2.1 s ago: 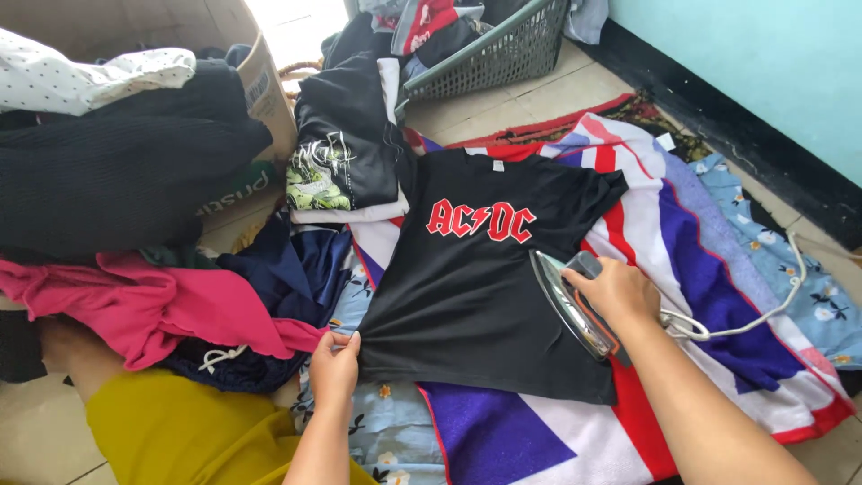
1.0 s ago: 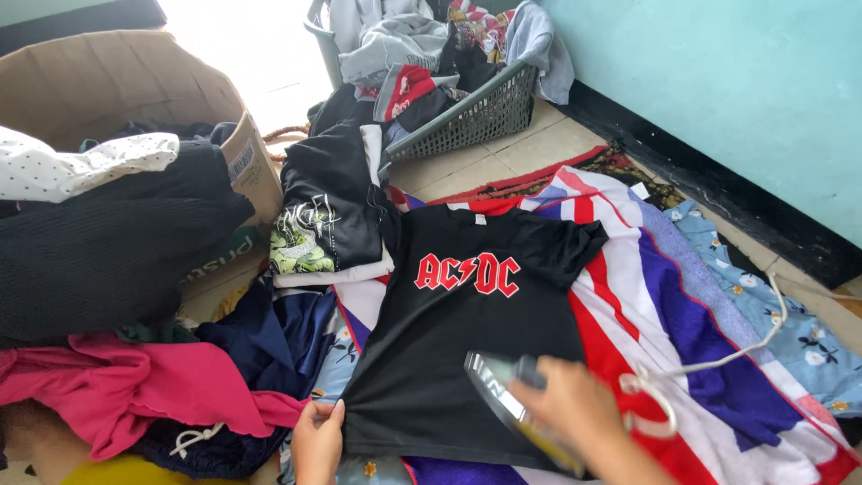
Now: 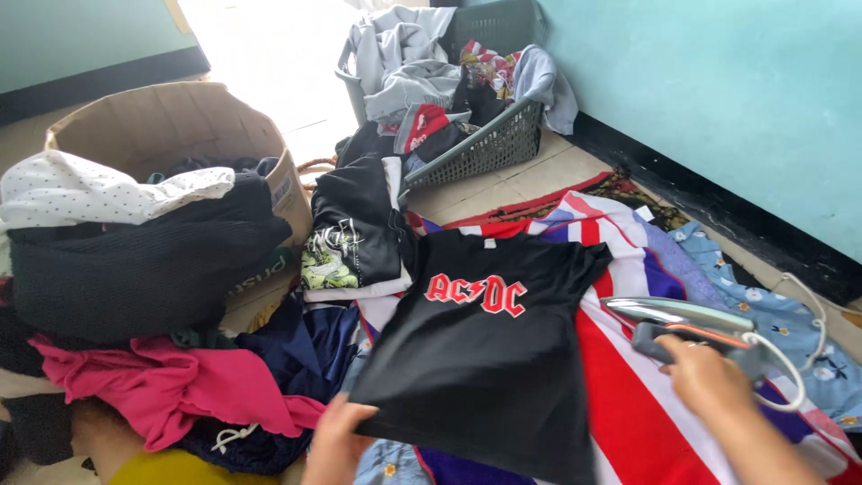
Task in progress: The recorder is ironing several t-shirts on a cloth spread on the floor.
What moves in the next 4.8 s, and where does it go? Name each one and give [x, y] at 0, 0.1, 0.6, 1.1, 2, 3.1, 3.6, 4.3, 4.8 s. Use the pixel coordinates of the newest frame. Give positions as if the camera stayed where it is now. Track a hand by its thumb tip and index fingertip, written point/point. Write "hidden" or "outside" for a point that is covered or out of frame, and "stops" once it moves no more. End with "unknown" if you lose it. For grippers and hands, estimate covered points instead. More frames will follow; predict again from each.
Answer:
black AC/DC t-shirt: [478, 350] [459, 350] [440, 373] [400, 408] [611, 455] outside [460, 428] [457, 449] [473, 461]
grey and chrome corded iron: [687, 334] [688, 344] [688, 377] stops
left hand: [364, 410]/[373, 396] [325, 404]/[340, 388] [412, 419]/[420, 413] [340, 462]/[323, 409] [487, 356]/[463, 315] [542, 407]/[481, 383] [437, 417]/[403, 364] [442, 450]/[400, 391] [469, 413]/[433, 365]
right hand: [666, 369]/[664, 342] [667, 379]/[659, 355] [510, 408]/[515, 417] [535, 325]/[517, 314] [735, 209]/[731, 186] outside [560, 386]/[575, 385] [575, 369]/[586, 357] [550, 343]/[572, 337]

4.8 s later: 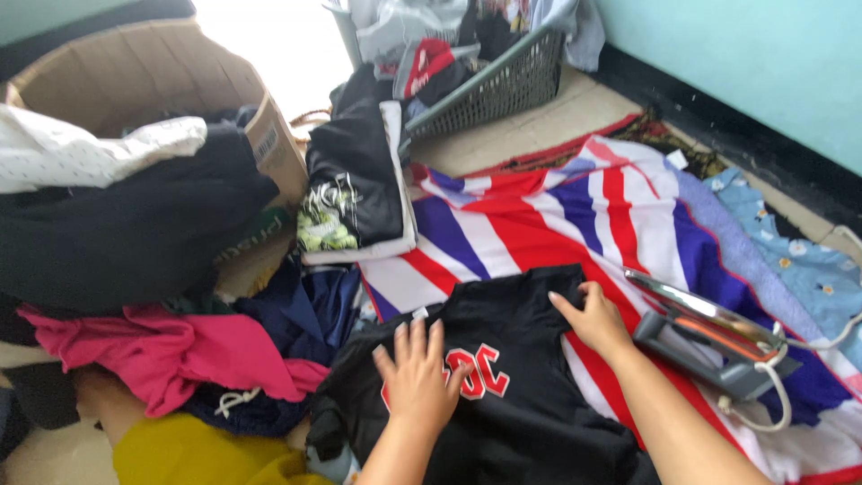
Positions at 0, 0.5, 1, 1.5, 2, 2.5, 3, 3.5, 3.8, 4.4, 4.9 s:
black AC/DC t-shirt: [471, 418] [473, 414] [478, 406] [475, 405] [454, 411] [451, 420] [459, 413] [457, 422] stops
grey and chrome corded iron: [707, 337] [707, 337] [707, 337] [707, 337] [707, 337] [696, 327] [599, 309] [531, 317] [538, 347] [573, 318] [548, 319]
left hand: [466, 371]/[430, 324] [487, 381]/[453, 316] [487, 380]/[454, 315] [485, 381]/[451, 317] [541, 465]/[556, 393] [567, 450]/[574, 423] [430, 331]/[421, 313] [394, 339]/[357, 337] [382, 333]/[371, 338] [360, 333]/[343, 340] [352, 321]/[352, 329]
right hand: [555, 300]/[578, 293] [568, 301]/[586, 302] [499, 309]/[501, 282] [540, 288]/[555, 258] [575, 295]/[595, 294] [642, 350]/[652, 333] [590, 286]/[620, 285] [511, 294]/[541, 291] [523, 324]/[553, 321] [557, 285]/[587, 287] [537, 312]/[553, 298]

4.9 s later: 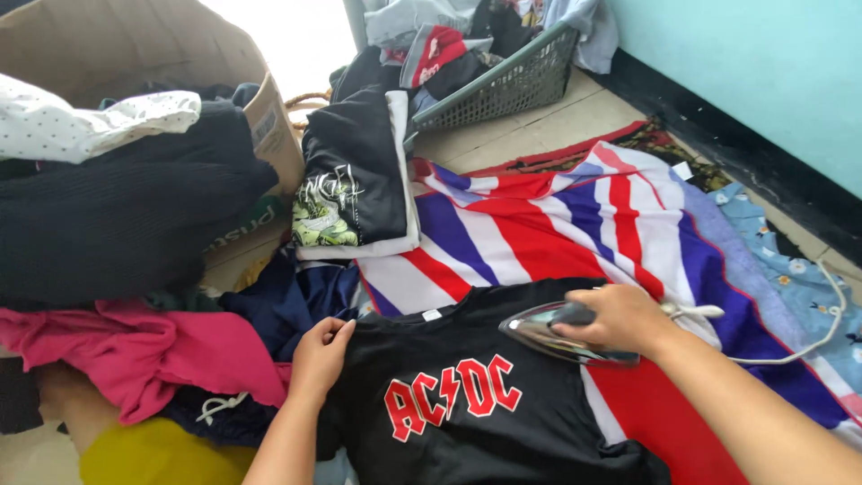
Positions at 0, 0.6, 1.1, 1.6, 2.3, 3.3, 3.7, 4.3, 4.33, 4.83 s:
black AC/DC t-shirt: [465, 438] [464, 435] [459, 432] [464, 429] [460, 438] outside [509, 464] outside outside [658, 357]
grey and chrome corded iron: [566, 331] [434, 313] [508, 359] [505, 346] [569, 409] outside stops
left hand: [351, 325]/[350, 333] [345, 327]/[337, 330] [356, 329]/[345, 333] [352, 328]/[340, 330] [345, 333]/[332, 336] [483, 345]/[461, 314] [487, 312]/[476, 268] unknown
right hand: [554, 324]/[569, 310] [430, 338]/[448, 316] [514, 379]/[537, 363] [520, 354]/[551, 356] [584, 424]/[604, 407] [585, 327]/[566, 297] [473, 288]/[449, 258] outside outside outside

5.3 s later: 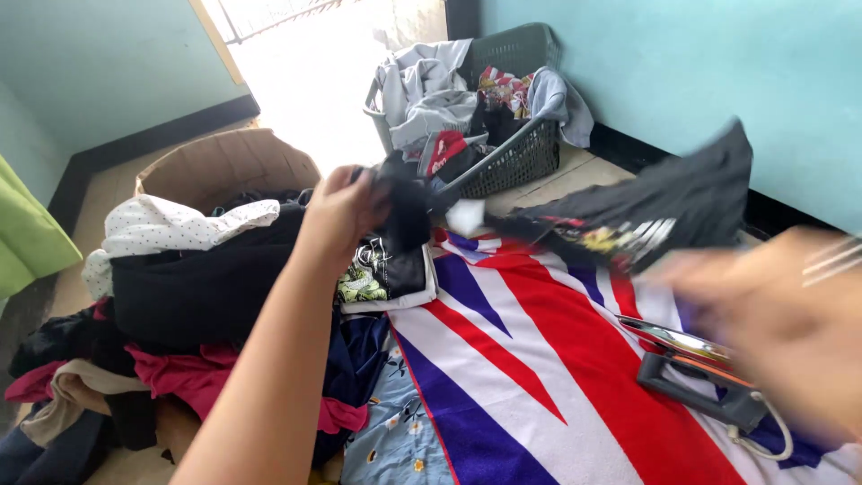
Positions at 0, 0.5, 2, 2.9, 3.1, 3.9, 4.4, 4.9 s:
black AC/DC t-shirt: [593, 222] [507, 355] [530, 212] [511, 355] [516, 357] [512, 356] [503, 360] [505, 355]
grey and chrome corded iron: [690, 370] [690, 370] [690, 370] [690, 370] [700, 375] [535, 428] [575, 390] [540, 425]
left hand: [366, 178]/[372, 175] [418, 437]/[412, 461] [299, 143]/[337, 144] [393, 429]/[390, 442] [393, 418]/[393, 428] [380, 419]/[383, 427] [380, 424]/[384, 432] [390, 431]/[385, 434]
right hand: [672, 299]/[643, 272] [451, 474]/[439, 457] [795, 160]/[790, 169] [666, 422]/[681, 412] [677, 405]/[679, 389] [537, 419]/[561, 405] [579, 364]/[606, 362] [556, 397]/[576, 390]

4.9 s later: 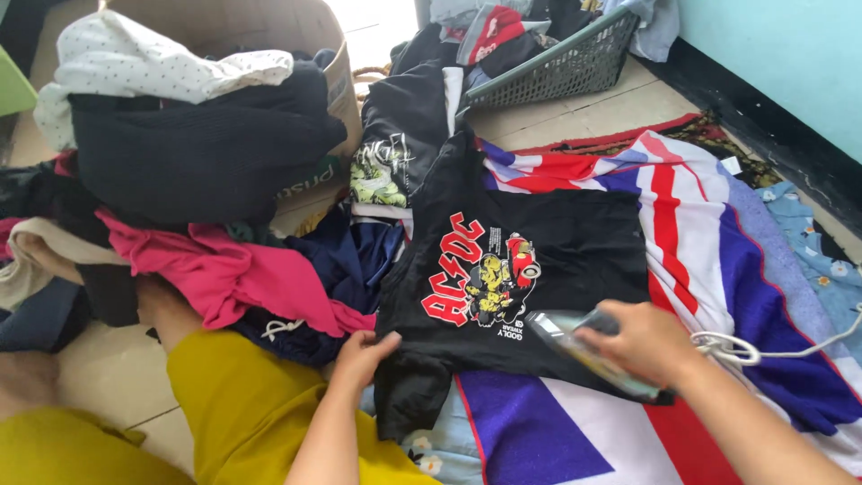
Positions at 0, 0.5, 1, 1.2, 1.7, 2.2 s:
grey and chrome corded iron: [593, 353] [431, 349] [638, 357] [582, 361] [609, 265] [580, 253]
left hand: [391, 336]/[384, 338] [384, 379]/[370, 373] [386, 375]/[369, 380] [387, 370]/[370, 366] [499, 320]/[473, 281] [498, 306]/[495, 277]
right hand: [579, 328]/[599, 323] [419, 346]/[439, 322] [616, 326]/[636, 322] [578, 334]/[601, 330] [600, 238]/[630, 242] [570, 240]/[594, 241]

